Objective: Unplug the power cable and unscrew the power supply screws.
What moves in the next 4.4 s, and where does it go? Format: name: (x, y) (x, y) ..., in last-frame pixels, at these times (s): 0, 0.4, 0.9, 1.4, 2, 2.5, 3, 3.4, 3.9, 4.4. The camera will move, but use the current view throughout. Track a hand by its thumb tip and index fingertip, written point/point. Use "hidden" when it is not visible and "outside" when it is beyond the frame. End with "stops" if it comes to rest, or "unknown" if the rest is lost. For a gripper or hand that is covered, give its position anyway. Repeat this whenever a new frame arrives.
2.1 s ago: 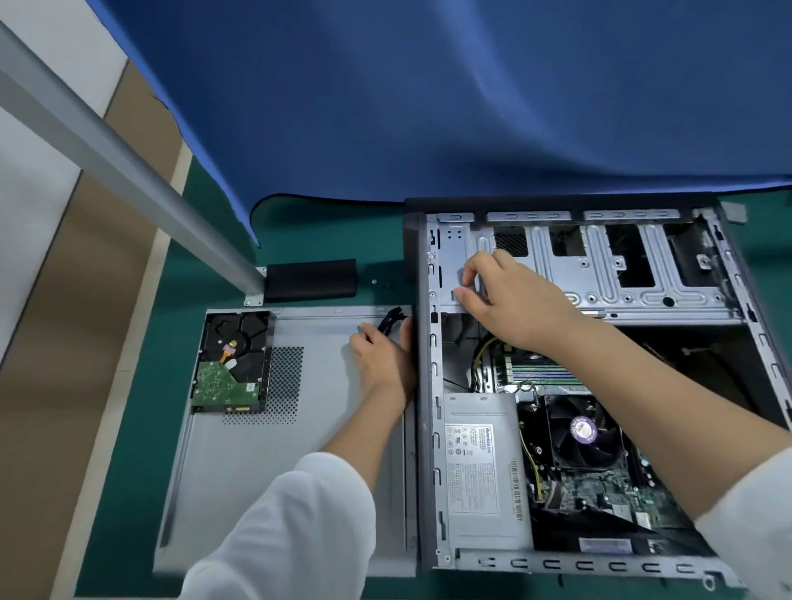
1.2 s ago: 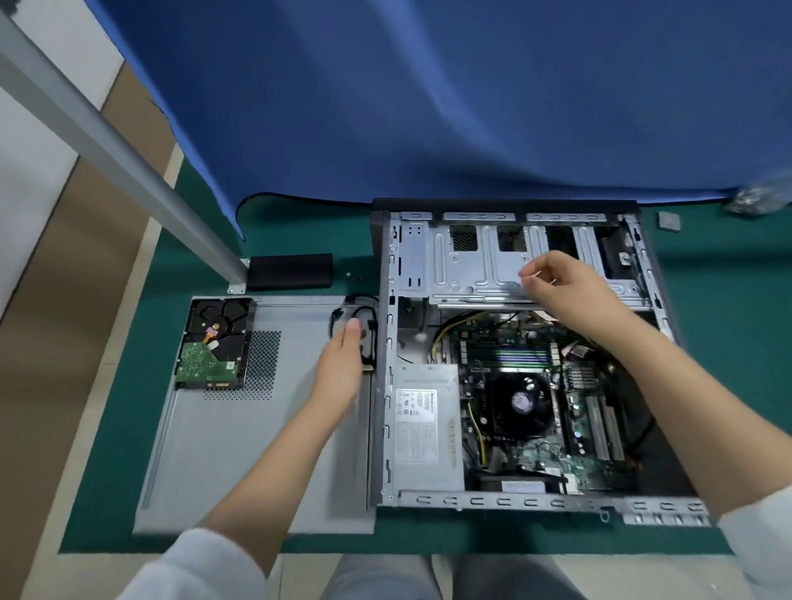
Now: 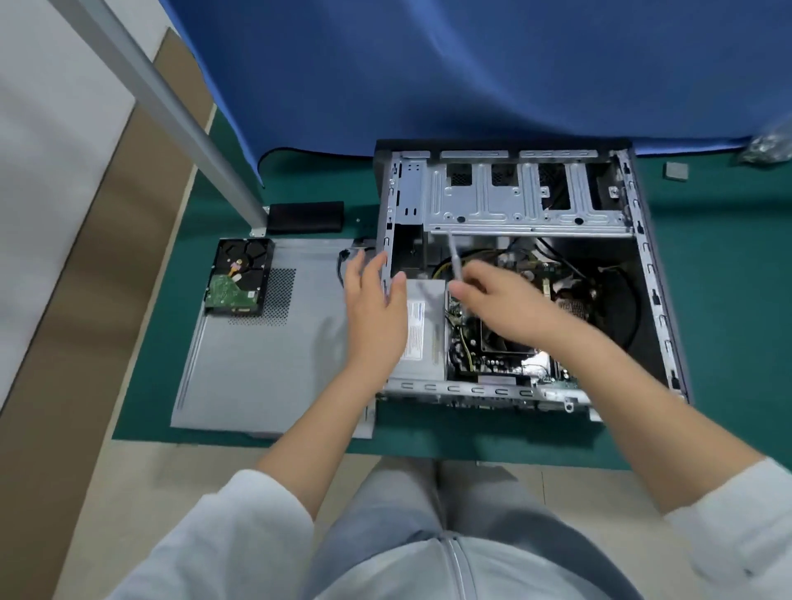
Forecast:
silver screwdriver: (455, 260) (416, 373) (395, 437) (388, 442) (387, 438) (384, 440) stops
left hand: (399, 272)/(386, 248) (411, 338)/(424, 334) (396, 411)/(400, 400) (392, 411)/(395, 394) (392, 409)/(394, 395) (391, 409)/(393, 396) (389, 404)/(394, 401) (391, 401)/(396, 399) (384, 402)/(395, 400) (388, 399)/(402, 403)
right hand: (448, 283)/(456, 299) (407, 382)/(408, 392) (385, 444)/(382, 451) (388, 444)/(376, 449) (390, 442)/(372, 452) (383, 444)/(368, 451) (376, 443)/(371, 451) (376, 439)/(372, 444) (361, 442)/(384, 440) (376, 446)/(362, 445)

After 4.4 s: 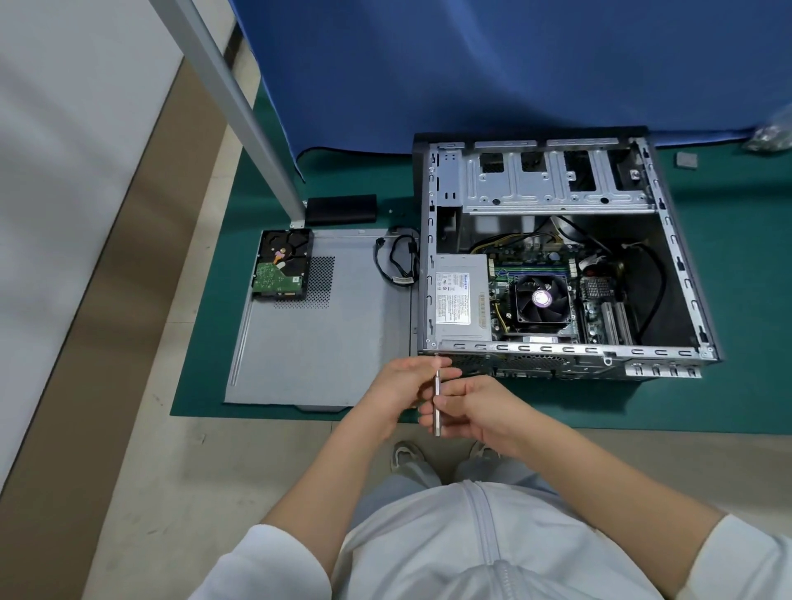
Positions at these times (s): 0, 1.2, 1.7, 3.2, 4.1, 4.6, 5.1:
silver screwdriver: (437, 400) (437, 400) (437, 400) (446, 395) (503, 301) (512, 246) (474, 151)
small silver screw: hidden hidden hidden (440, 363) (474, 305) (487, 265) (390, 190)
left hand: (442, 360)/(454, 364) (449, 362)/(445, 366) (449, 359)/(443, 365) (445, 352)/(442, 357) (480, 311)/(492, 309) (489, 269)/(495, 271) (389, 189)/(389, 191)
right hand: (432, 402)/(421, 401) (421, 400)/(421, 398) (418, 406)/(427, 402) (435, 403)/(447, 398) (474, 321)/(475, 306) (487, 267)/(487, 265) (460, 158)/(473, 163)

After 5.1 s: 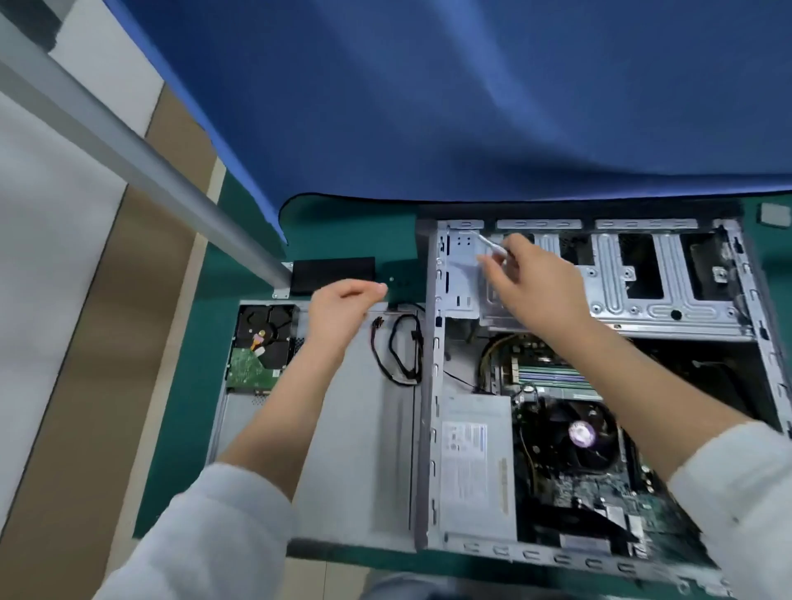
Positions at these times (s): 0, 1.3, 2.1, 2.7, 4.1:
silver screwdriver: (497, 247) (494, 355) outside outside outside
left hand: (384, 285)/(384, 287) (404, 365)/(422, 360) (423, 486)/(431, 456) (506, 574)/outside (517, 572)/(519, 572)
right hand: (478, 256)/(496, 262) (487, 363)/(498, 356) outside outside/(496, 579) outside/(492, 596)

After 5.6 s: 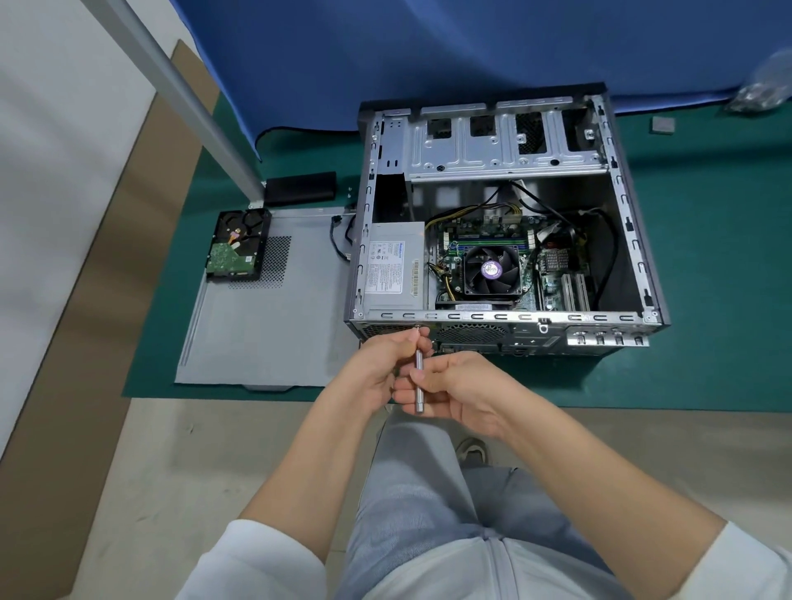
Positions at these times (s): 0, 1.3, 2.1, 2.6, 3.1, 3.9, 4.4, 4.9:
silver screwdriver: (420, 375) (415, 375) (421, 378) (422, 376) (429, 331) (364, 154) (391, 132) (394, 133)
small silver screw: hidden hidden hidden hidden (392, 325) (338, 174) (336, 181) (347, 199)
left hand: (419, 336)/(429, 336) (431, 328)/(435, 339) (430, 330)/(434, 337) (424, 323)/(426, 334) (384, 318)/(393, 320) (334, 168)/(348, 182) (334, 174)/(335, 178) (343, 190)/(342, 193)
right hand: (406, 378)/(399, 380) (391, 379)/(405, 377) (398, 378)/(400, 374) (399, 381)/(415, 368) (410, 341)/(412, 345) (338, 172)/(333, 168) (385, 135)/(379, 136) (392, 141)/(381, 136)

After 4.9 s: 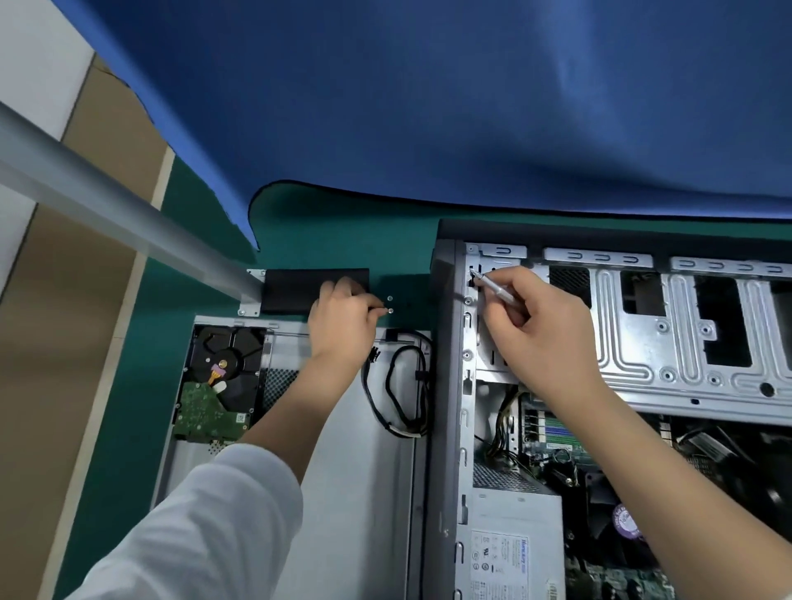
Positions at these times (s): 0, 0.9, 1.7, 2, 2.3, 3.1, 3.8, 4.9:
silver screwdriver: (499, 291) outside outside outside outside outside outside outside
left hand: (381, 303)/(377, 300) (446, 594)/(458, 537) outside outside outside outside outside outside
right hand: (493, 301)/(475, 292) outside outside outside outside outside outside outside

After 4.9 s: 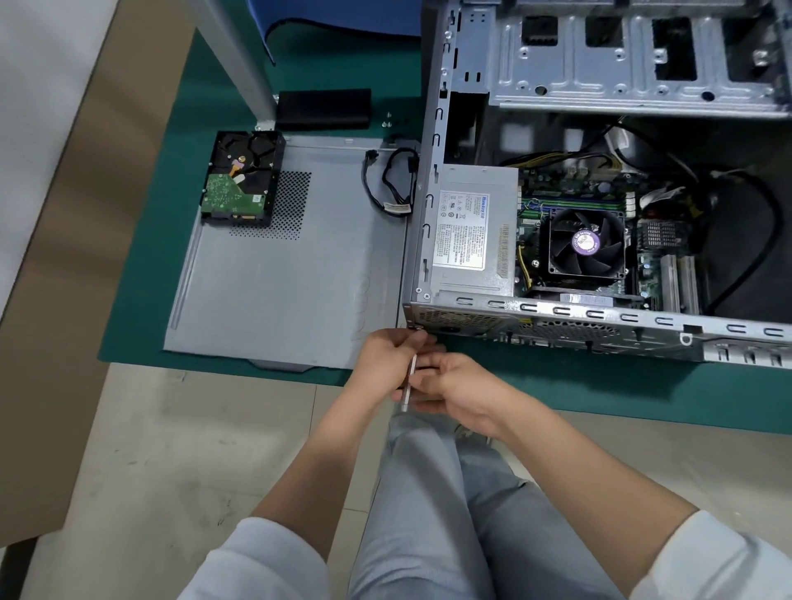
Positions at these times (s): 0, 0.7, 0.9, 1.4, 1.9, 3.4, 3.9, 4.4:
silver screwdriver: (410, 379) (416, 379) (419, 379) (416, 378) (434, 375) (425, 56) (474, 11) (482, 30)
small silver screw: hidden hidden hidden hidden (423, 337) (394, 81) (379, 85) hidden
left hand: (420, 332)/(432, 339) (419, 337)/(425, 340) (436, 339)/(421, 337) (430, 333)/(429, 338) (428, 333)/(424, 339) (392, 64)/(407, 92) (379, 79)/(380, 82) (376, 110)/(376, 114)
right hand: (407, 379)/(399, 373) (408, 387)/(397, 379) (400, 388)/(410, 378) (402, 381)/(409, 374) (415, 384)/(435, 371) (387, 98)/(400, 89) (451, 18)/(462, 28) (477, 30)/(483, 37)

